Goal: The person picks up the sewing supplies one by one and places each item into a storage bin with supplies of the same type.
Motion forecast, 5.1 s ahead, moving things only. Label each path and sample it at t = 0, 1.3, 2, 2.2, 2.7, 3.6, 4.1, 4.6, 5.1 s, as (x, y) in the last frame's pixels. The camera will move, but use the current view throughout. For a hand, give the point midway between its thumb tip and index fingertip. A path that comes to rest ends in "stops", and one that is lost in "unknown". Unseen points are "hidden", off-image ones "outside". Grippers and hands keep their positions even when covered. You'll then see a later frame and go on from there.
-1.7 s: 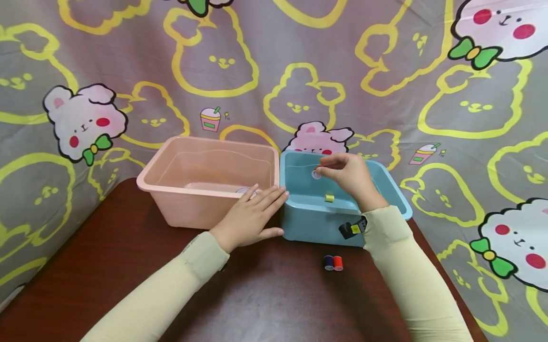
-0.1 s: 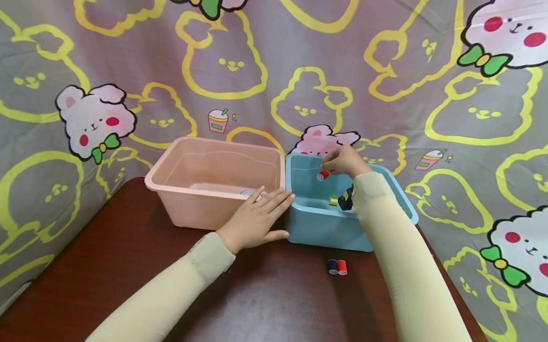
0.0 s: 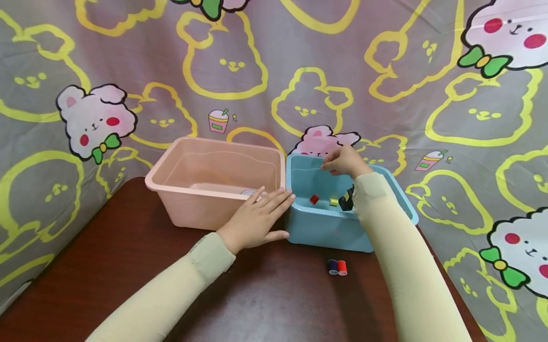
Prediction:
right hand: (323, 167) (330, 161) (328, 164) (326, 168) (329, 181) (331, 211) (331, 227) (329, 246) (327, 254)

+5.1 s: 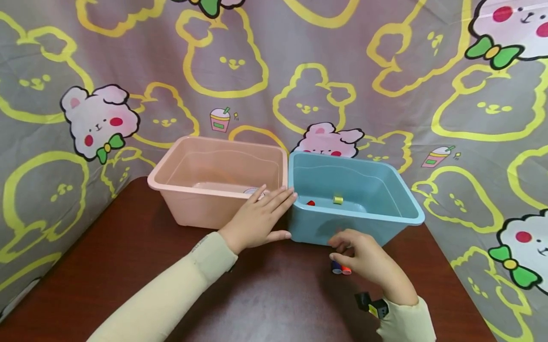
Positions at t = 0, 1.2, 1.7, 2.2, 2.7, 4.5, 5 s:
purple thread spool: (337, 267) (337, 267) (336, 263) (335, 260) (333, 255) (324, 239) (325, 233)
right hand: (330, 253) (334, 261) (333, 266) (332, 264) (329, 256) (320, 241) (324, 232)

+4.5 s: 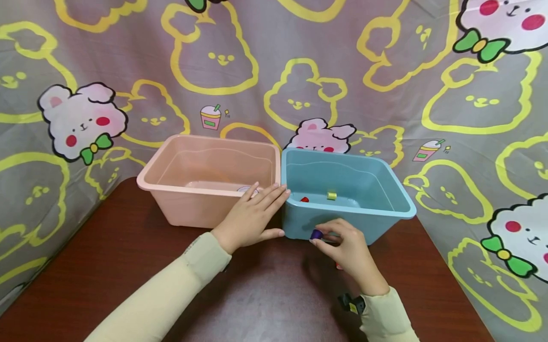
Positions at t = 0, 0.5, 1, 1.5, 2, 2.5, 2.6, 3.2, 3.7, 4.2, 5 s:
purple thread spool: (317, 236) (318, 229) (319, 226) (322, 213) (325, 194) (323, 180) (323, 177) (321, 164) (321, 155) (319, 146) (312, 153)
right hand: (314, 238) (318, 229) (320, 226) (323, 213) (328, 192) (326, 177) (326, 174) (323, 159) (322, 149) (319, 140) (310, 148)

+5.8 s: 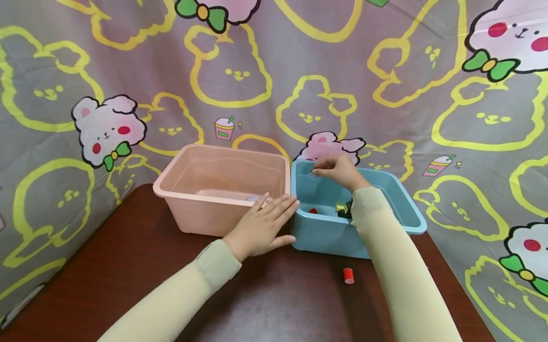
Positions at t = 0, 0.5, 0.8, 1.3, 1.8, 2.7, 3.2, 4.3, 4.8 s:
purple thread spool: (314, 172) (312, 176) (307, 188) hidden hidden hidden hidden hidden hidden
right hand: (313, 171) (311, 175) (310, 177) (311, 179) (313, 175) (317, 164) (323, 161) (336, 184) (335, 204)

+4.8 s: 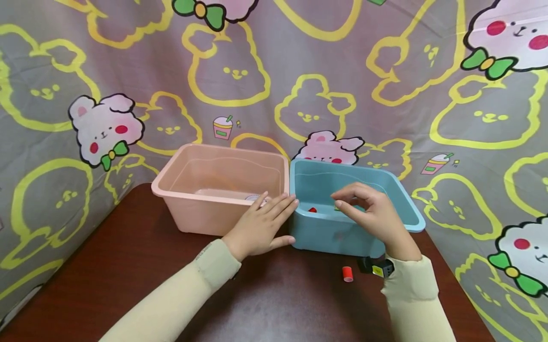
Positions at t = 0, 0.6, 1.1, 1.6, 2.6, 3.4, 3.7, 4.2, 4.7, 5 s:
right hand: (334, 203) (333, 225) (332, 238) (332, 249) (332, 262) (335, 269) (336, 272) (336, 273) (342, 273) (343, 275)

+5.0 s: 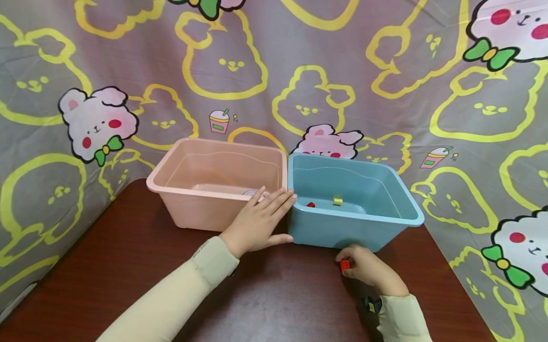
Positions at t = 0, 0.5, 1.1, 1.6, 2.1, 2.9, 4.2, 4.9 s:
orange thread spool: (345, 266) (344, 266) (339, 265) (336, 262) (333, 258) (332, 251) (332, 242) (331, 231)
right hand: (341, 270) (340, 269) (335, 267) (332, 263) (329, 260) (328, 251) (331, 242) (330, 230)

